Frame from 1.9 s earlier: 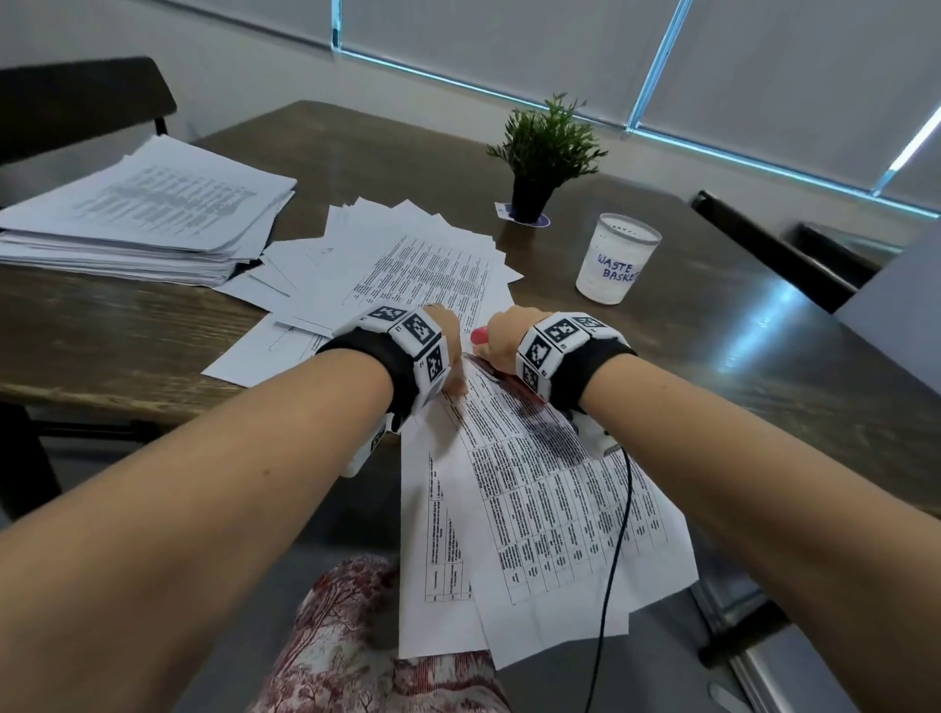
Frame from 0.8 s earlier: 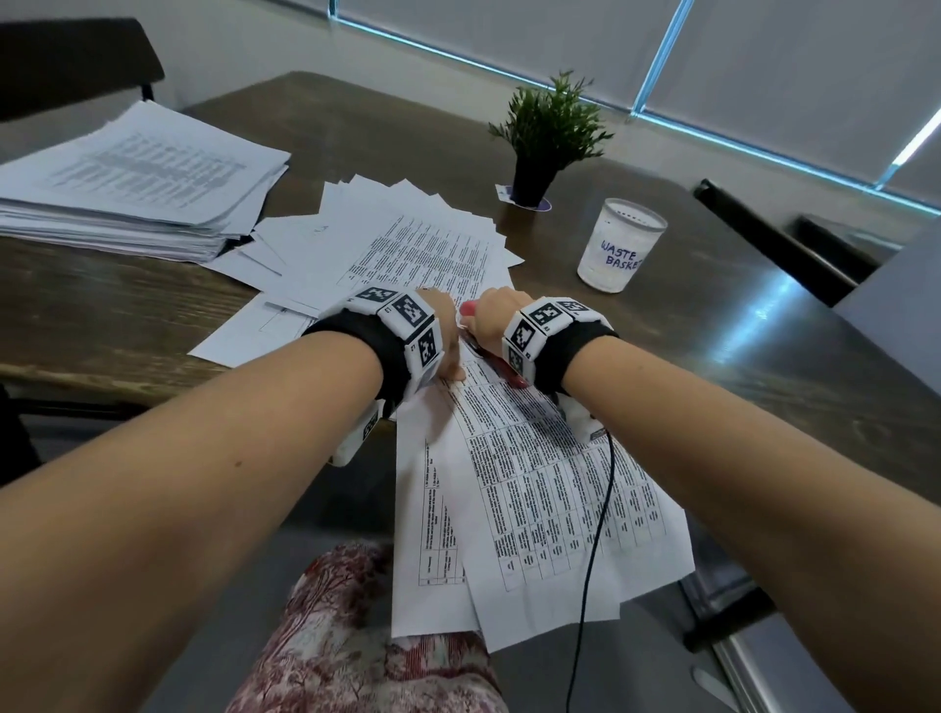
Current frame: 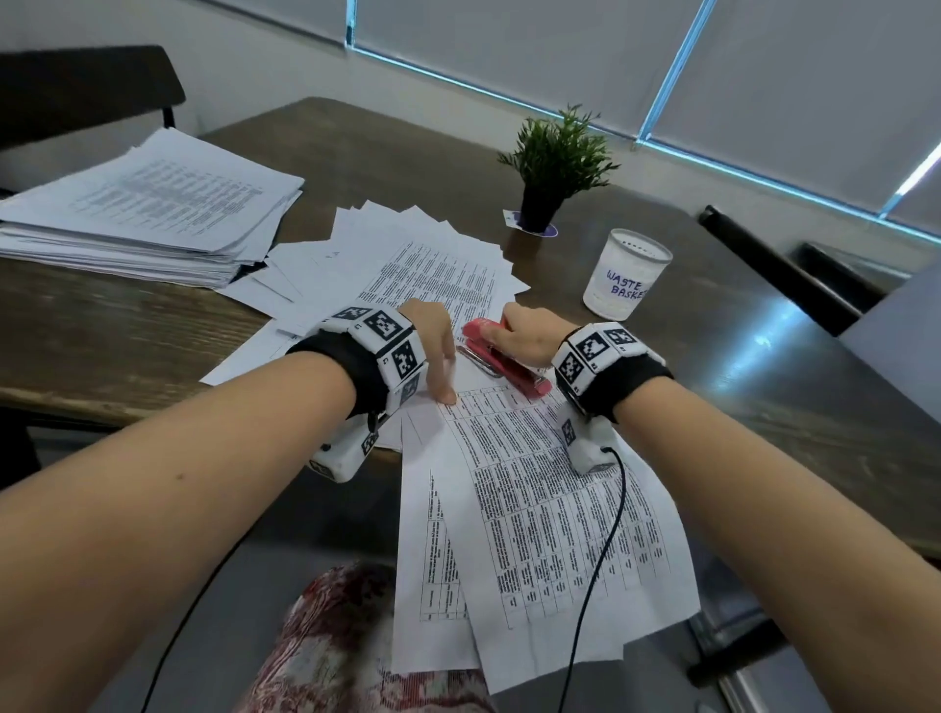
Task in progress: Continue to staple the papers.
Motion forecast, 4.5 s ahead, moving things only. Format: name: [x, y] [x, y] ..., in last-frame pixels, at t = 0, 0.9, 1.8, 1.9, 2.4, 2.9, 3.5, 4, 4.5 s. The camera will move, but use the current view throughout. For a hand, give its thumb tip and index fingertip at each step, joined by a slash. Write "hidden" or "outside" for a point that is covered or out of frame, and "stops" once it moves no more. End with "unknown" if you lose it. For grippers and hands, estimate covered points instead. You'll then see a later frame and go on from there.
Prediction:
red stapler: [503, 359] [506, 351] [550, 366] [551, 367] [563, 349] [560, 357] hidden hidden [566, 358]
set of printed sheets: [537, 522] [526, 515] [532, 522] [533, 525] [497, 487] [399, 413] [413, 422] stops
left hand: [459, 397]/[450, 359] [483, 378]/[457, 335] [477, 416]/[433, 370] [477, 417]/[433, 370] [444, 352]/[412, 308] [332, 277]/[314, 233] [445, 383]/[417, 345] [445, 381]/[415, 345] [491, 370]/[474, 343]
right hand: [481, 324]/[506, 334] [494, 319]/[506, 329] [538, 337]/[553, 343] [540, 337]/[553, 344] [554, 318]/[571, 331] [548, 331]/[567, 341] [507, 359]/[510, 349] [511, 355]/[513, 356] [647, 217]/[640, 224]

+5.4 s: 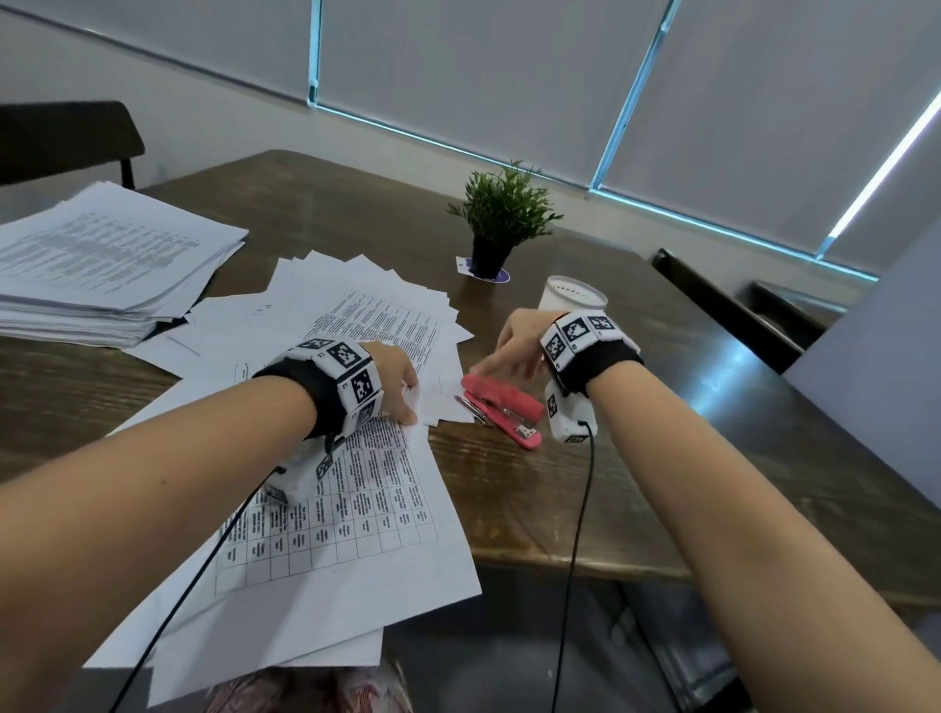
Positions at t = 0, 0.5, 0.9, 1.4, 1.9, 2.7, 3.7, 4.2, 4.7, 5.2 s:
red stapler: [503, 409] [457, 365] [436, 325] [421, 296] [429, 303] [427, 311] [488, 388] [482, 409] [472, 447] [449, 535]
set of printed sheets: [324, 507] [314, 511] [314, 511] [314, 511] [314, 511] [314, 511] [314, 511] [305, 496] [294, 491] [334, 416]
left hand: [420, 419]/[415, 380] [438, 361]/[414, 370] [427, 332]/[432, 352] [414, 311]/[426, 321] [422, 320]/[435, 336] [425, 336]/[418, 343] [395, 379]/[380, 385] [273, 431]/[201, 422] [259, 440]/[197, 407] [270, 403]/[213, 405]
right hand: [464, 375]/[509, 370] [468, 364]/[445, 355] [438, 337]/[436, 310] [442, 319]/[446, 316] [443, 324]/[444, 329] [590, 282]/[582, 289] [486, 366]/[514, 368] [385, 400]/[442, 413] [371, 473]/[426, 464] [432, 385]/[446, 370]

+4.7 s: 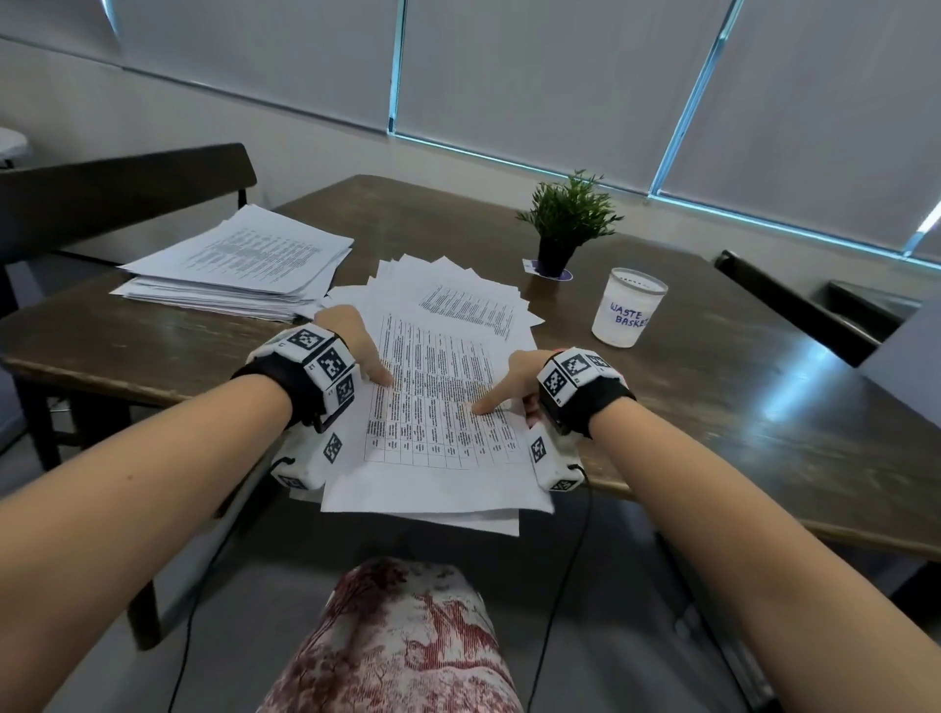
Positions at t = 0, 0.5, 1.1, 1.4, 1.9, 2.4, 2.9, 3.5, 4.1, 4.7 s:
set of printed sheets: [434, 404] [458, 356] [444, 380] [498, 317] [516, 333] [492, 360] [516, 220] [510, 260] [523, 227] [553, 211]
left hand: [392, 384]/[353, 357] [398, 358]/[361, 357] [381, 389]/[361, 371] [343, 343]/[330, 331] [449, 381]/[397, 358] [459, 347]/[427, 332] [469, 255]/[453, 242] [485, 196]/[467, 186] [490, 189]/[459, 196] [503, 224]/[481, 213]
right hand: [474, 412]/[516, 408] [519, 348]/[530, 337] [492, 407]/[507, 395] [551, 320]/[556, 314] [579, 336]/[588, 334] [530, 370]/[544, 365] [540, 249]/[560, 254] [559, 235]/[570, 229] [561, 234]/[568, 233] [570, 255]/[584, 237]

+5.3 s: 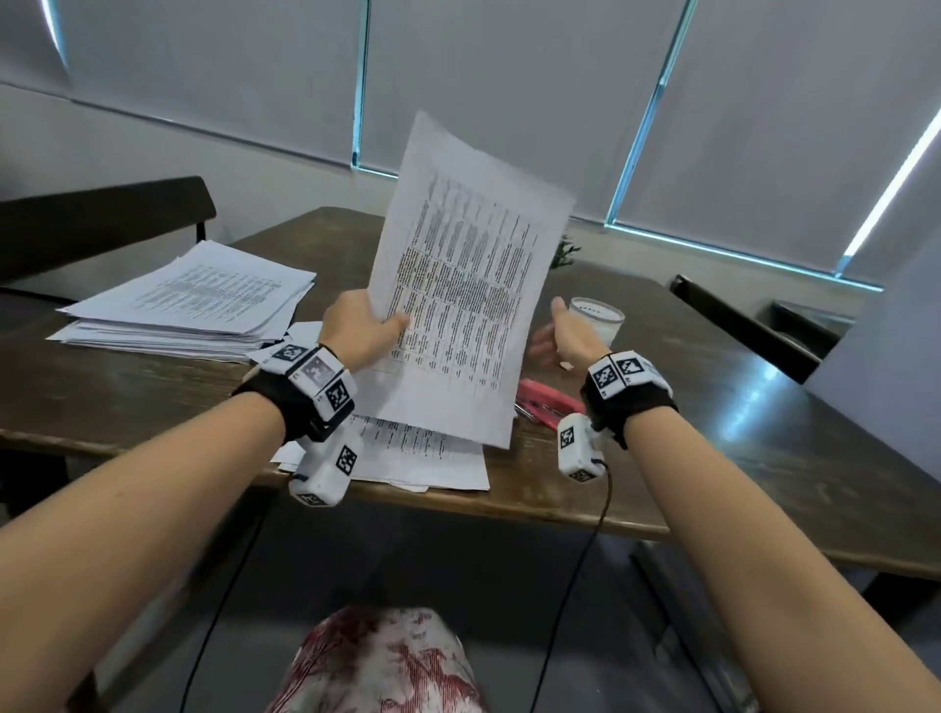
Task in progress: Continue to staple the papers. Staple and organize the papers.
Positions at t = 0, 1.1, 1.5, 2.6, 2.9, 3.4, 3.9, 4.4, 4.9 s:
red stapler: [548, 406] [607, 240] [613, 256] [493, 391] [477, 369] [477, 369] [477, 369] hidden hidden
set of printed sheets: [459, 287] [479, 422] [489, 429] [394, 308] [371, 272] [356, 267] [224, 282] [206, 288] [208, 286]
left hand: [409, 314]/[392, 315] [432, 404]/[418, 394] [448, 410]/[438, 399] [332, 320]/[325, 315] [316, 296]/[303, 296] [336, 292]/[328, 303] [204, 292]/[161, 280] [282, 341]/[227, 322] [274, 339]/[224, 324]
right hand: [546, 298]/[528, 346] [604, 199]/[594, 224] [611, 218]/[594, 243] [485, 373]/[508, 368] [423, 326]/[441, 352] [399, 305]/[393, 305] [377, 361]/[392, 357] [365, 391]/[383, 354] [382, 416]/[382, 359]

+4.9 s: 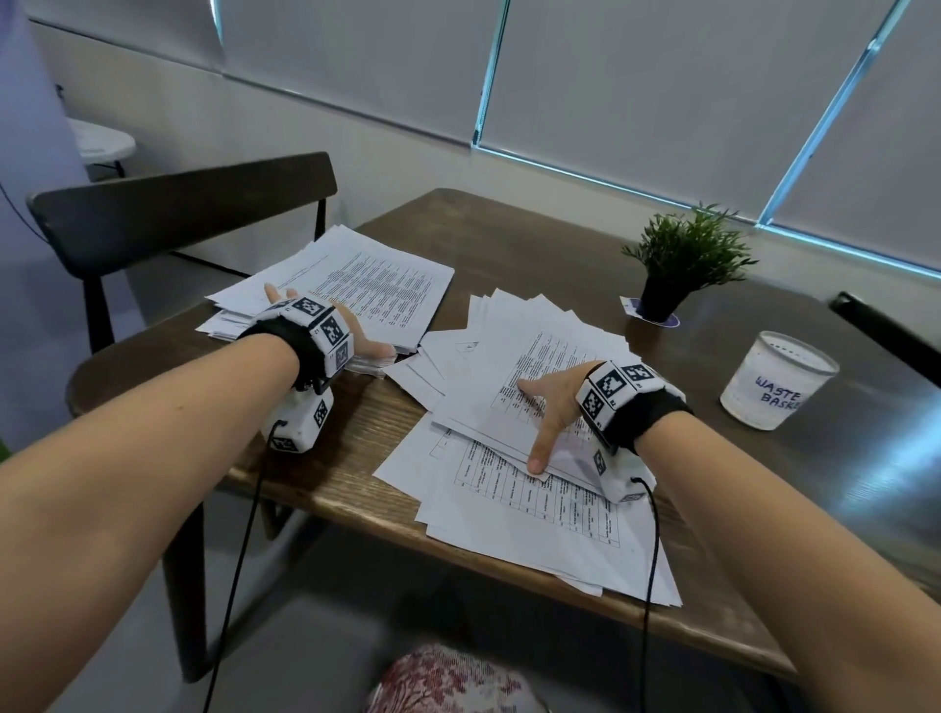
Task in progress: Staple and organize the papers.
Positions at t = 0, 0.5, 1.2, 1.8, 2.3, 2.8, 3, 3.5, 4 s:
red stapler: hidden hidden hidden [683, 460] [660, 450] [595, 460] [619, 466] [665, 481] [699, 520]
set of printed sheets: [541, 390] [541, 390] [548, 393] [569, 399] [564, 401] [538, 415] [548, 428] [590, 462] [655, 568]
left hand: [414, 355]/[357, 324] [415, 349]/[415, 353] [510, 401]/[469, 388] [518, 424]/[477, 395] [516, 426]/[491, 416] [497, 450]/[467, 430] [504, 442]/[464, 433] [543, 432]/[506, 422] [578, 540]/[545, 514]
right hand: [532, 466]/[523, 385] [526, 459]/[522, 383] [535, 439]/[532, 409] [655, 457]/[669, 439] [619, 417]/[632, 412] [552, 416]/[571, 409] [572, 426]/[591, 422] [609, 451]/[619, 431] [631, 482]/[638, 456]

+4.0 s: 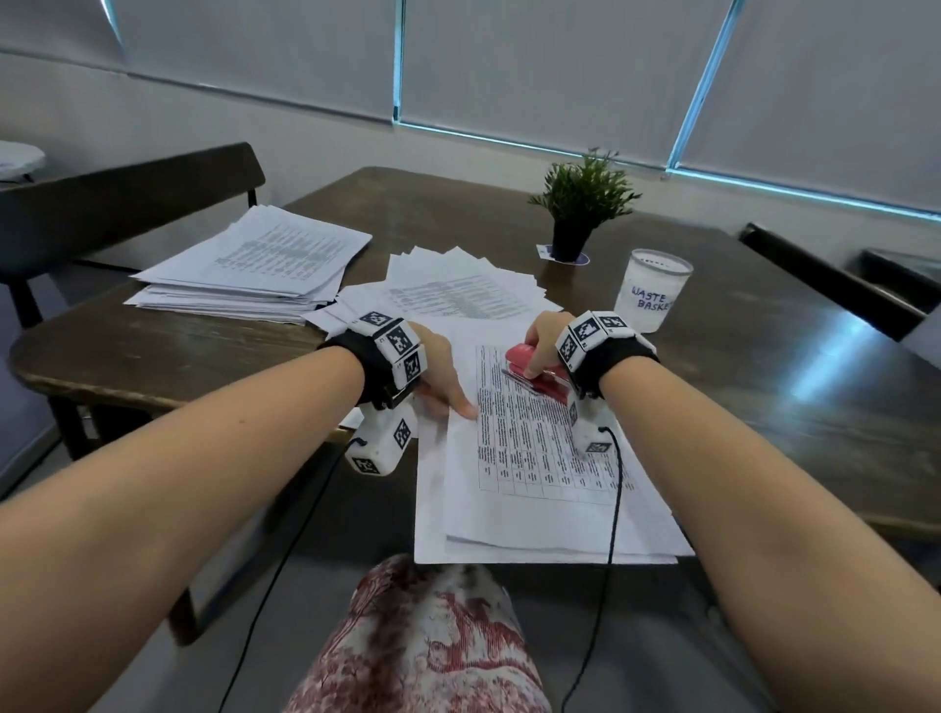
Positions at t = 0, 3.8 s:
red stapler: [535, 372] [507, 368]
set of printed sheets: [544, 441] [603, 503]
left hand: [469, 420]/[446, 407] [470, 401]/[445, 386]
right hand: [522, 380]/[530, 360] [481, 337]/[503, 340]

